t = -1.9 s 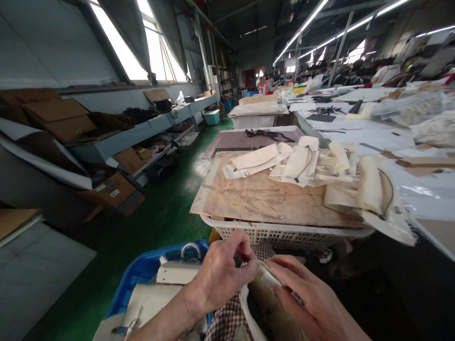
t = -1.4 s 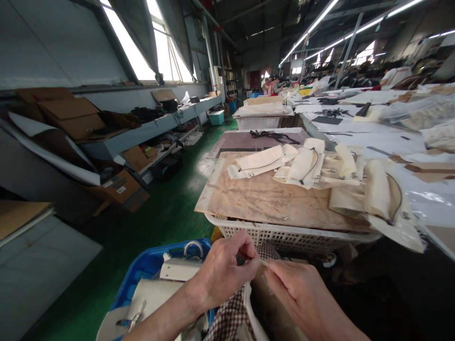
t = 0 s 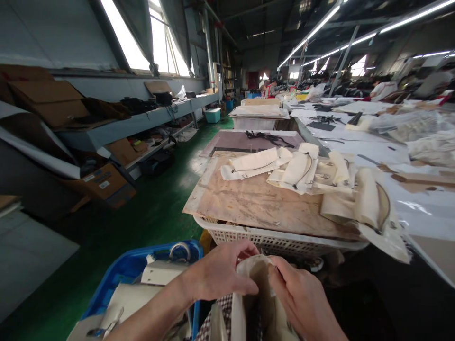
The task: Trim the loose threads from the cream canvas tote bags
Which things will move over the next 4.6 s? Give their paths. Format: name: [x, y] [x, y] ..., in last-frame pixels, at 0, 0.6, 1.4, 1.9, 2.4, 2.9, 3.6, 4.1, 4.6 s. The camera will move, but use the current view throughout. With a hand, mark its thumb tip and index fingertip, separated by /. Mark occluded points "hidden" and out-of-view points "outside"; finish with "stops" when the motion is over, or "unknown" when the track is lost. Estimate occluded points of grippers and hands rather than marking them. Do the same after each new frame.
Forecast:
cream canvas tote bag: [259, 303] [256, 301] [250, 305] [251, 280] [244, 284] [246, 286] [246, 291] [247, 294] [246, 297]
left hand: [256, 290]/[262, 266] [245, 270]/[251, 276] [234, 272]/[242, 285] [239, 254]/[245, 259] [237, 255]/[242, 260] [236, 256]/[244, 256] [235, 259]/[236, 262] stops
right hand: [274, 267]/[265, 271] [268, 263]/[264, 269] [268, 267]/[258, 270] [266, 245]/[261, 253] [262, 253]/[255, 263] [266, 255]/[258, 263] [265, 258]/[251, 258] [265, 254]/[258, 265] [262, 262]/[257, 273]

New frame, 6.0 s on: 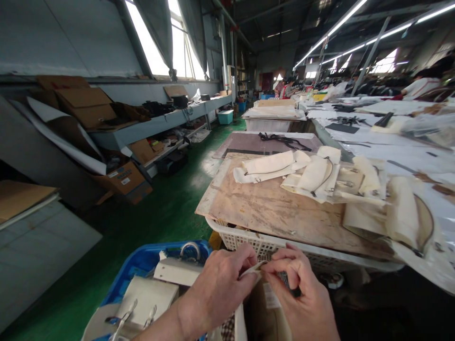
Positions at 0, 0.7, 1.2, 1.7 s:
left hand: [247, 275]/[253, 276] [254, 272]/[248, 289] [262, 270]/[265, 279] [267, 270]/[270, 283]
right hand: [271, 270]/[284, 288] [271, 273]/[274, 282] [268, 289]/[267, 273] [276, 280]/[269, 288]

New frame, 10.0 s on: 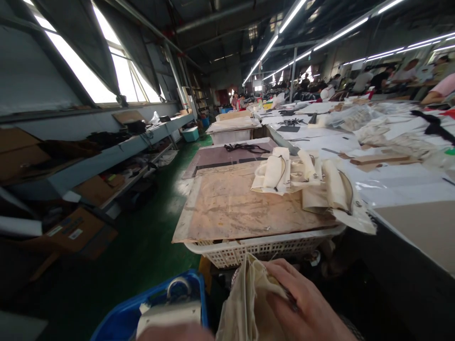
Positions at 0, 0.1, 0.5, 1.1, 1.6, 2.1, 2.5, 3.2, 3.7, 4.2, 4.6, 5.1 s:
cream canvas tote bag: [252, 303] [248, 305] [252, 316] [252, 316] [256, 314] [259, 317] [259, 317] [260, 315] [260, 316] [266, 314] [267, 315] outside
right hand: [275, 297]/[252, 277] [268, 301]/[246, 279] [271, 293]/[263, 276] [265, 286]/[271, 295] [268, 279]/[265, 285] [270, 279]/[270, 288] [271, 281]/[264, 288] [270, 279]/[265, 283] [267, 279]/[265, 282] [267, 277]/[263, 290] [264, 283]/[260, 291] [264, 276]/[260, 285]

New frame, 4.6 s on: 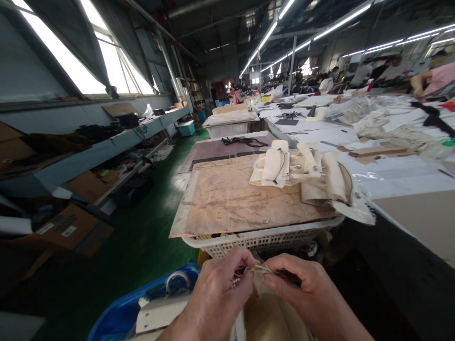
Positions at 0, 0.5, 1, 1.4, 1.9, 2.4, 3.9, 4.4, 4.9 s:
cream canvas tote bag: [269, 309] outside outside outside outside [279, 339] outside outside outside
left hand: [248, 272]/[257, 278] [249, 269]/[253, 268] outside outside outside outside [269, 282]/[273, 295] [278, 295]/[282, 311] [267, 295]/[270, 312]
right hand: [265, 275]/[261, 284] [265, 269]/[261, 278] [255, 268]/[257, 276] [256, 269]/[258, 278] [261, 269]/[262, 277] [264, 269]/[262, 282] unknown

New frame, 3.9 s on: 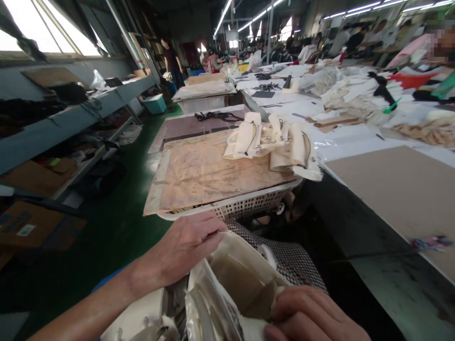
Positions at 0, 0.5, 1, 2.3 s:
cream canvas tote bag: [236, 289] [237, 287] [222, 278] [208, 277]
left hand: [222, 231]/[226, 241] [226, 238]/[230, 249] [219, 240]/[222, 252] [207, 251]/[208, 253]

